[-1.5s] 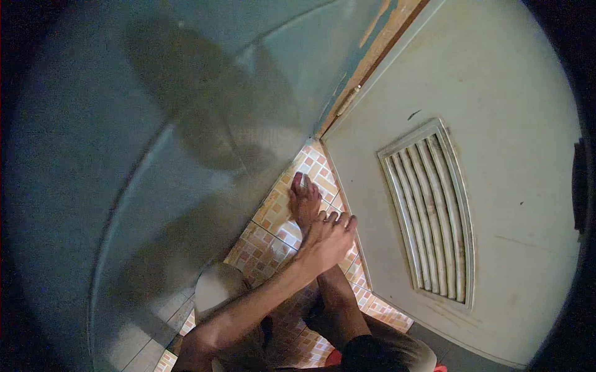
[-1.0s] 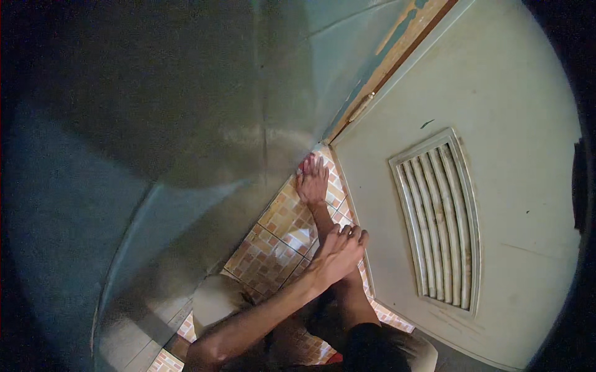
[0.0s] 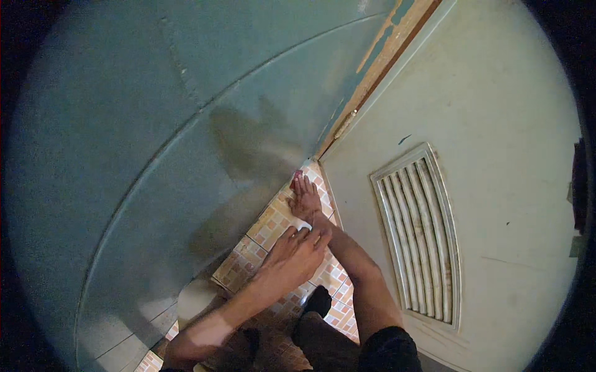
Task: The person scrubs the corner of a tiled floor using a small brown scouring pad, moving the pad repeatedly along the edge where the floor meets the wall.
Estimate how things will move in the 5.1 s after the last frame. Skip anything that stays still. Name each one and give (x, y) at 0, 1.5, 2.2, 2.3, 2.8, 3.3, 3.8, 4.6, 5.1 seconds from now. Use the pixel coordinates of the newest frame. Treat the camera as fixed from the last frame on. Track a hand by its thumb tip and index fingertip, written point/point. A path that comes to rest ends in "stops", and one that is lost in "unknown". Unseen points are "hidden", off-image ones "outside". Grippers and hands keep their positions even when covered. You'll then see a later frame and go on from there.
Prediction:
small brown scouring pad: (296, 179) (301, 172) (290, 187) (301, 172) (270, 216) (302, 173) (272, 211) (279, 208) (297, 182)
left hand: (321, 255)/(326, 233) (304, 265)/(296, 251) (306, 268)/(298, 252) (306, 269)/(298, 253) (304, 268)/(297, 253) (304, 269)/(297, 252) (304, 270)/(297, 255) stops
right hand: (289, 200)/(297, 178) (293, 189)/(302, 170) (289, 204)/(292, 184) (293, 191)/(300, 172) (272, 236)/(271, 213) (294, 191)/(302, 172) (276, 231)/(274, 209) (277, 231)/(281, 207) (291, 202)/(297, 182)

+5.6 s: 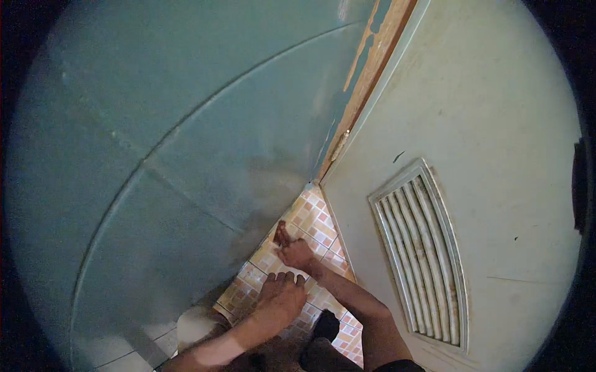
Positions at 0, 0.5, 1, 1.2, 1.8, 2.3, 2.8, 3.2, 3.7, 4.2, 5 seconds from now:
small brown scouring pad: (280, 232) (309, 200) (278, 231) (280, 228) (266, 247) (270, 236) (251, 266) (262, 246) (253, 262) (253, 271) (276, 237)
left hand: (304, 298)/(296, 284) (304, 298)/(296, 284) (304, 299)/(295, 283) (305, 298)/(295, 283) (307, 299)/(312, 281) (317, 306)/(327, 287) (326, 309)/(335, 289) (318, 311)/(327, 290) (324, 309)/(327, 291) (308, 308)/(301, 289) (303, 274)/(302, 250)
right hand: (278, 250)/(281, 229) (301, 216)/(308, 197) (281, 249)/(281, 228) (285, 243)/(283, 226) (266, 265)/(265, 249) (273, 250)/(269, 239) (258, 281)/(251, 267) (272, 256)/(265, 250) (259, 273)/(252, 263) (263, 284)/(253, 270) (266, 281)/(256, 268)

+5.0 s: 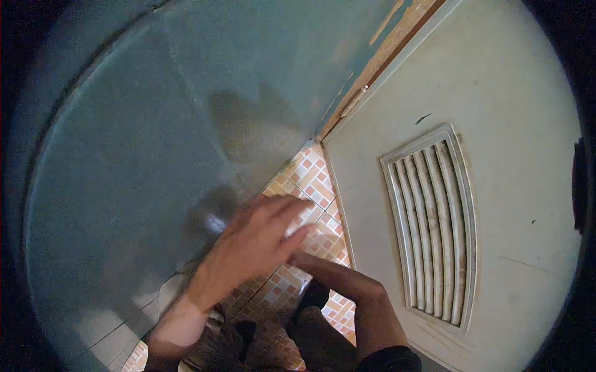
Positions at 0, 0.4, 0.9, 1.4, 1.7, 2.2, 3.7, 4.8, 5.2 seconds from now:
small brown scouring pad: (274, 194) (289, 176) (254, 214) (277, 186) (248, 224) (291, 176) (267, 198) (255, 213) (298, 168)
left hand: (313, 234)/(314, 206) (286, 223)/(282, 198) (256, 253)/(255, 233) (268, 294)/(263, 246) (248, 308)/(243, 254) (246, 270)/(246, 231) (264, 223)/(290, 135) (237, 184)/(297, 176) (245, 184)/(299, 178)
right hand: (260, 240)/(250, 226) (286, 196)/(287, 176) (263, 230)/(255, 210) (273, 208)/(276, 186) (258, 241)/(249, 225) (287, 196)/(292, 176) (270, 220)/(264, 202) (268, 221)/(254, 212) (286, 190)/(288, 172)

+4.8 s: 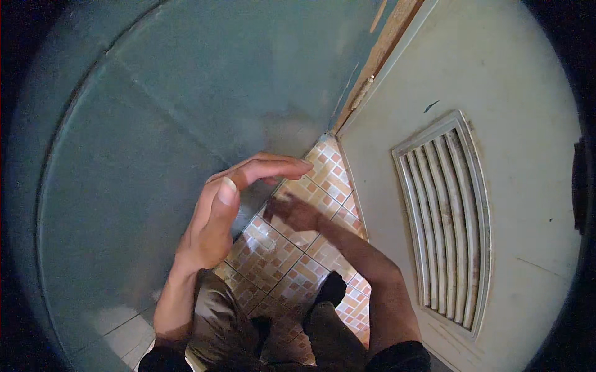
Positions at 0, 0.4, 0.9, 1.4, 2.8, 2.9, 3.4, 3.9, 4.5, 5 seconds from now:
small brown scouring pad: (271, 209) (312, 163) (259, 230) (312, 162) (263, 230) (266, 227) (309, 164) (268, 232) hidden hidden
left hand: (221, 184)/(296, 172) (229, 184)/(297, 174) (229, 188)/(297, 175) (245, 186)/(297, 175) (266, 190)/(299, 179) (267, 189)/(299, 178) (270, 188)/(301, 176) (271, 191)/(299, 180) (275, 192)/(298, 181) (282, 196)/(300, 184)
right hand: (285, 217)/(270, 208) (301, 185)/(303, 168) (271, 244)/(259, 227) (299, 187)/(303, 168) (264, 241)/(259, 222) (269, 240)/(260, 221) (293, 188)/(298, 169) (263, 243)/(254, 228) (285, 200)/(288, 178) (279, 226)/(269, 212)

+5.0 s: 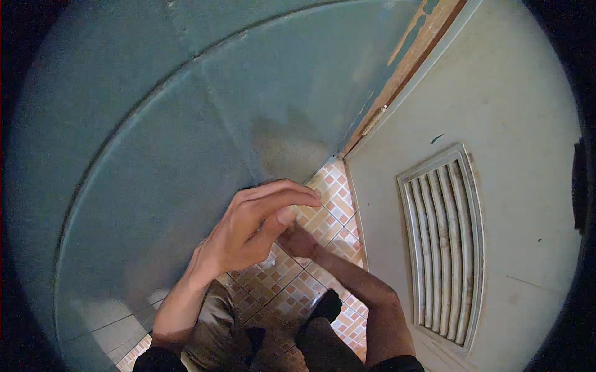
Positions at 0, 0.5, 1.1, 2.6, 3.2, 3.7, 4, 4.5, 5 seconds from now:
small brown scouring pad: hidden hidden hidden (276, 221) (307, 188) (267, 227) (273, 221) (290, 206) (282, 213)
left hand: (298, 212)/(313, 202) (292, 207)/(309, 204) (294, 218)/(312, 210) (299, 307)/(294, 298) (293, 305)/(292, 292) stops
right hand: (278, 242)/(270, 227) (277, 226)/(283, 203) (289, 224)/(287, 204) (278, 241)/(278, 223) (299, 206)/(304, 188) (267, 244)/(267, 230) (280, 235)/(278, 220) (293, 216)/(290, 207) (287, 222)/(280, 214)

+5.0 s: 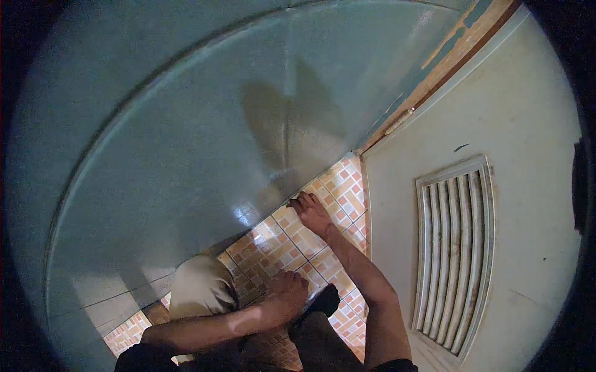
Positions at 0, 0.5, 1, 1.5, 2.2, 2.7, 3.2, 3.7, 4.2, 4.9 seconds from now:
small brown scouring pad: (294, 202) (283, 208) (300, 195) (284, 207) (275, 216) (301, 198) (295, 199) (273, 214) (293, 197) (284, 203)
right hand: (299, 211)/(292, 203) (288, 219)/(286, 212) (303, 205)/(301, 196) (291, 215)/(289, 208) (283, 224)/(279, 217) (293, 207)/(293, 200) (295, 209)/(293, 202) (277, 222)/(274, 214) (290, 207)/(291, 206) (286, 212)/(285, 207)

